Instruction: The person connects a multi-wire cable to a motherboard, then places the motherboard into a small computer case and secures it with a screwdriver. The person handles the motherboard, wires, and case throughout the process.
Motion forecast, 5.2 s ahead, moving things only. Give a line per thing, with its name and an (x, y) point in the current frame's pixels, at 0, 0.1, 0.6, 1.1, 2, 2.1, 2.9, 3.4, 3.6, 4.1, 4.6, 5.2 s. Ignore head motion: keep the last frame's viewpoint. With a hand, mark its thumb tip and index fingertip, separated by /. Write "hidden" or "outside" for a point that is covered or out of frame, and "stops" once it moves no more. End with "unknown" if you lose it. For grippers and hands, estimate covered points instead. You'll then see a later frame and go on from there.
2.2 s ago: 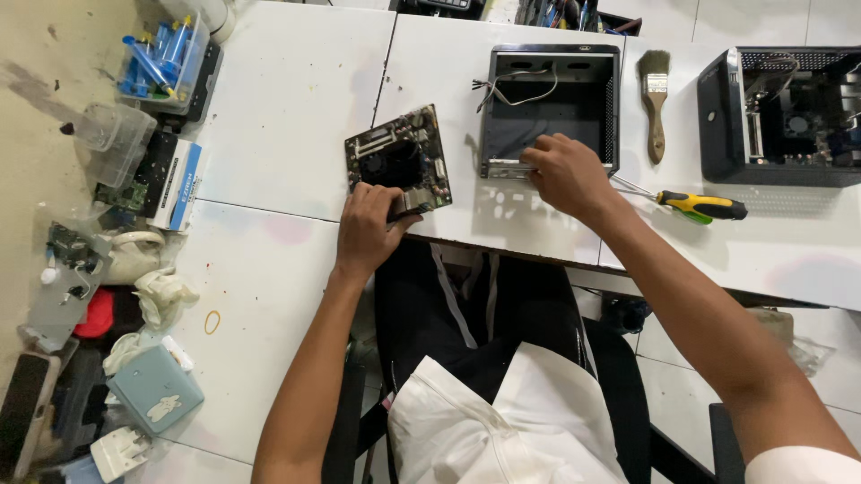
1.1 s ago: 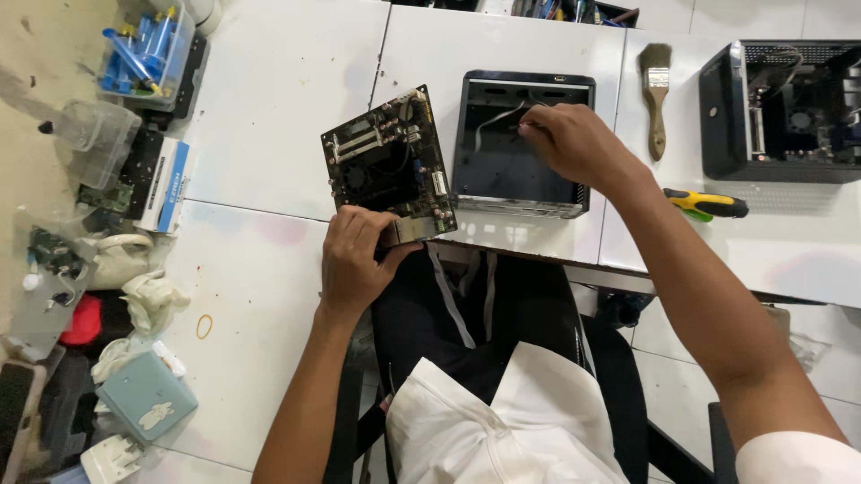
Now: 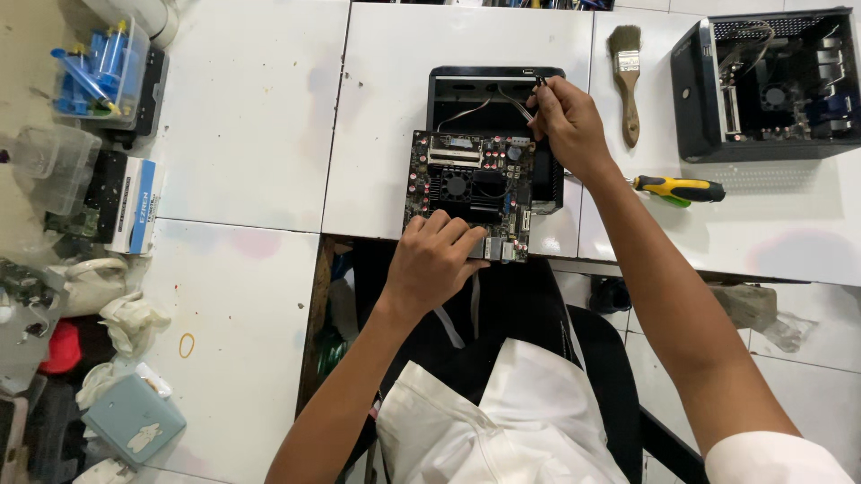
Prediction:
left hand: (486, 263)/(480, 232) (487, 259)/(483, 229) (488, 256)/(485, 219) (517, 127)/(513, 109) (534, 101)/(534, 104) (534, 103)/(533, 105) (535, 106)/(536, 100) (533, 107)/(535, 96) (532, 118)/(535, 96) (530, 122)/(534, 92) (533, 115)/(532, 88) (529, 100)/(529, 94)
right hand: (540, 88)/(532, 108) (541, 87)/(534, 108) (547, 87)/(538, 108) (546, 91)/(536, 112) (548, 97)/(532, 111) (552, 94)/(540, 103) (538, 113)/(535, 121) (539, 113)/(534, 121) (539, 110)/(533, 121) (541, 102)/(533, 119) (540, 100)/(531, 119) (555, 90)/(540, 96)

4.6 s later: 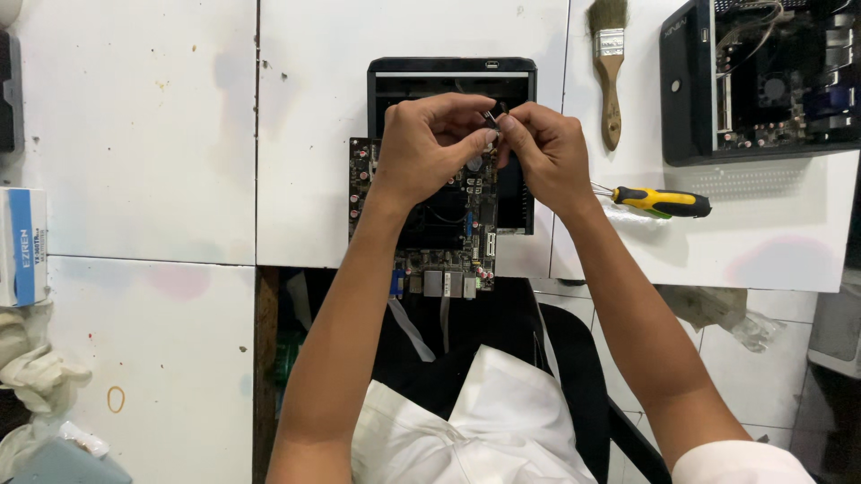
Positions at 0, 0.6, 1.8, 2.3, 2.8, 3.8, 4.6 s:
left hand: (493, 136)/(491, 101) (486, 122)/(486, 115) (498, 141)/(504, 136) (491, 130)/(495, 129) (478, 127)/(493, 124) stops
right hand: (501, 112)/(491, 135) (518, 113)/(499, 120) (517, 132)/(511, 130) (501, 125)/(502, 117) (508, 158)/(512, 154) (503, 172)/(503, 171) (503, 172)/(502, 170)

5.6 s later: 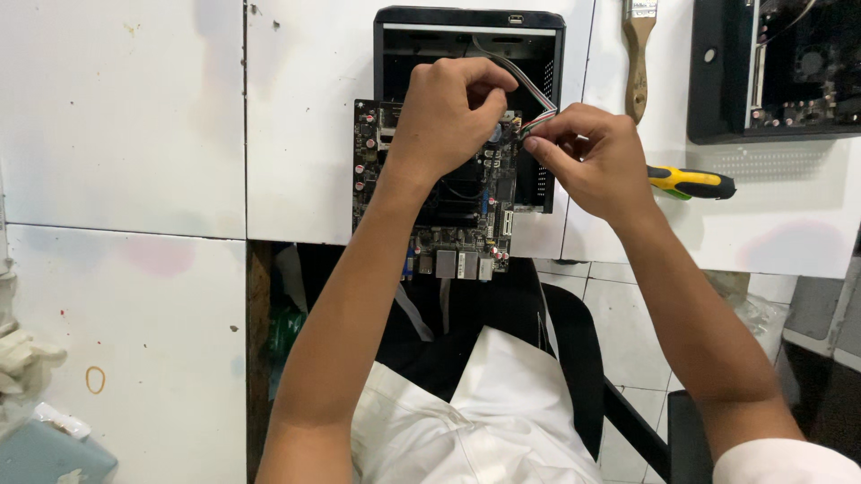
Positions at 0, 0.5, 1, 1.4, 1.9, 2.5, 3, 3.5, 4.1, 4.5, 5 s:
left hand: (501, 89)/(519, 87) (505, 90)/(520, 92) (535, 107)/(522, 120) (516, 114)/(521, 118) (517, 113)/(523, 115) (518, 114)/(528, 115) stops
right hand: (527, 143)/(530, 143) (538, 125)/(539, 128) (534, 125)/(538, 127) (535, 126)/(538, 128) (533, 128)/(535, 126) (531, 127)/(533, 126) (533, 129)/(533, 125) (530, 132)/(533, 136) (534, 127)/(529, 135) (528, 134)/(528, 131) (522, 130)/(530, 131)

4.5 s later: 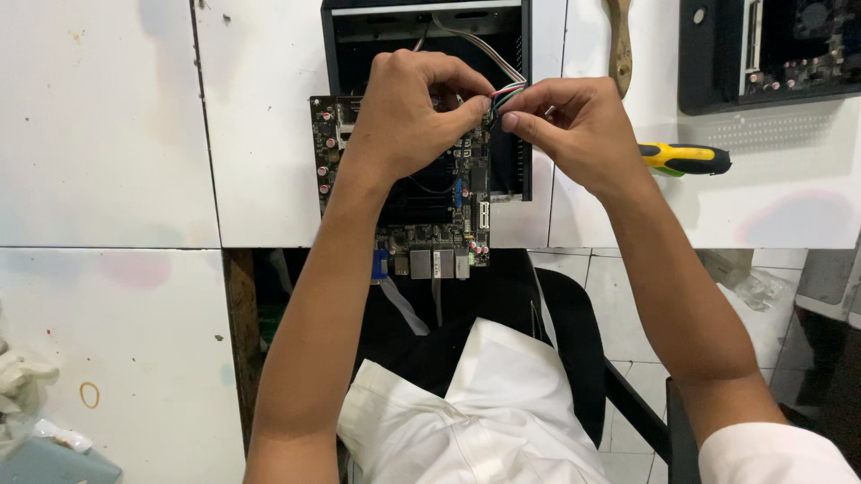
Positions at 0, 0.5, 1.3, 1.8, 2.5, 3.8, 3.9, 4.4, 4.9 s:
small black motherboard: (404, 184) (404, 184) (404, 184) (404, 184) (404, 184) (365, 147) (366, 145) (364, 137) (356, 133)
empty black mini computer case: (429, 94) (429, 94) (429, 94) (429, 94) (429, 94) (447, 102) stops
multi-wire ribbon cable: (519, 81) (518, 77) (508, 73) (504, 71) (517, 82) (501, 129) stops
left hand: (487, 97)/(498, 101) (484, 96)/(496, 96) (477, 95)/(488, 96) (470, 93)/(485, 94) (511, 170)/(414, 60) (412, 236)/(462, 184) (413, 233)/(462, 182) (415, 230)/(459, 185) (408, 238)/(454, 182)
right hand: (500, 120)/(501, 116) (494, 117)/(502, 116) (496, 107)/(506, 107) (496, 110)/(507, 107) (511, 119)/(507, 121) (476, 169)/(474, 159) (477, 168)/(471, 156) (471, 174)/(471, 165) (470, 170)/(465, 170)

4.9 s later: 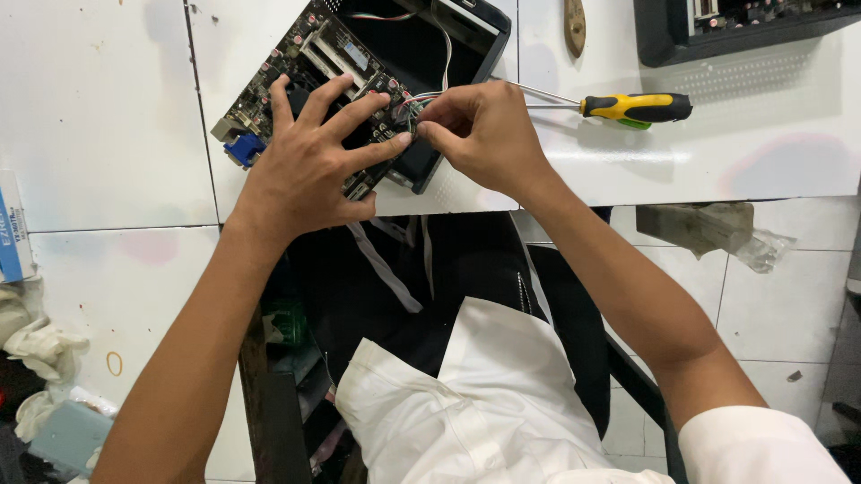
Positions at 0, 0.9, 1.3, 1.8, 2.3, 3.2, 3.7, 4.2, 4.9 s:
small black motherboard: (316, 101) (311, 105) (312, 107) (311, 108) (303, 125) (292, 94) (290, 78) (282, 77) (292, 77)
empty black mini computer case: (404, 74) (396, 73) (396, 73) (396, 73) (396, 92) (368, 68) (363, 50) (371, 58) (371, 58)
multi-wire ribbon cable: (444, 85) (439, 85) (436, 83) (437, 79) (413, 131) (416, 130) (380, 103) (409, 107) (374, 30)
left hand: (374, 200)/(407, 140) (372, 196)/(403, 138) (374, 197)/(405, 138) (371, 202)/(404, 140) (348, 209)/(383, 157) (325, 188)/(332, 103) (328, 171)/(328, 84) (358, 159)/(323, 76) (357, 114)/(346, 101)
right hand: (420, 126)/(416, 127) (415, 124)/(418, 128) (414, 124)/(421, 134) (414, 134)/(428, 129) (404, 145)/(390, 145) (385, 146)/(383, 142) (344, 106)/(344, 107) (375, 128)/(367, 129) (382, 129)/(380, 130)

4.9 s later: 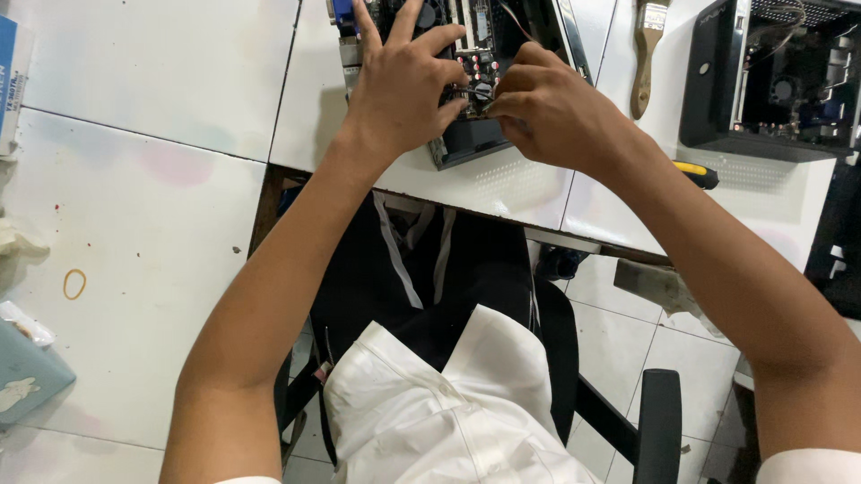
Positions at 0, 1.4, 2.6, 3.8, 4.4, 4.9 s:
multi-wire ribbon cable: (525, 32) (538, 93) (505, 88) (496, 92) (494, 89) (502, 84)
left hand: (466, 99)/(461, 85) (486, 93)/(484, 90) (477, 99)/(484, 91) (473, 96)/(482, 96) (472, 92)/(479, 94) (480, 86)/(484, 85)
right hand: (493, 119)/(488, 119) (482, 94)/(488, 78) (490, 107)/(489, 101) (482, 104)/(483, 107) (480, 103)/(480, 106) (489, 94)/(491, 72)

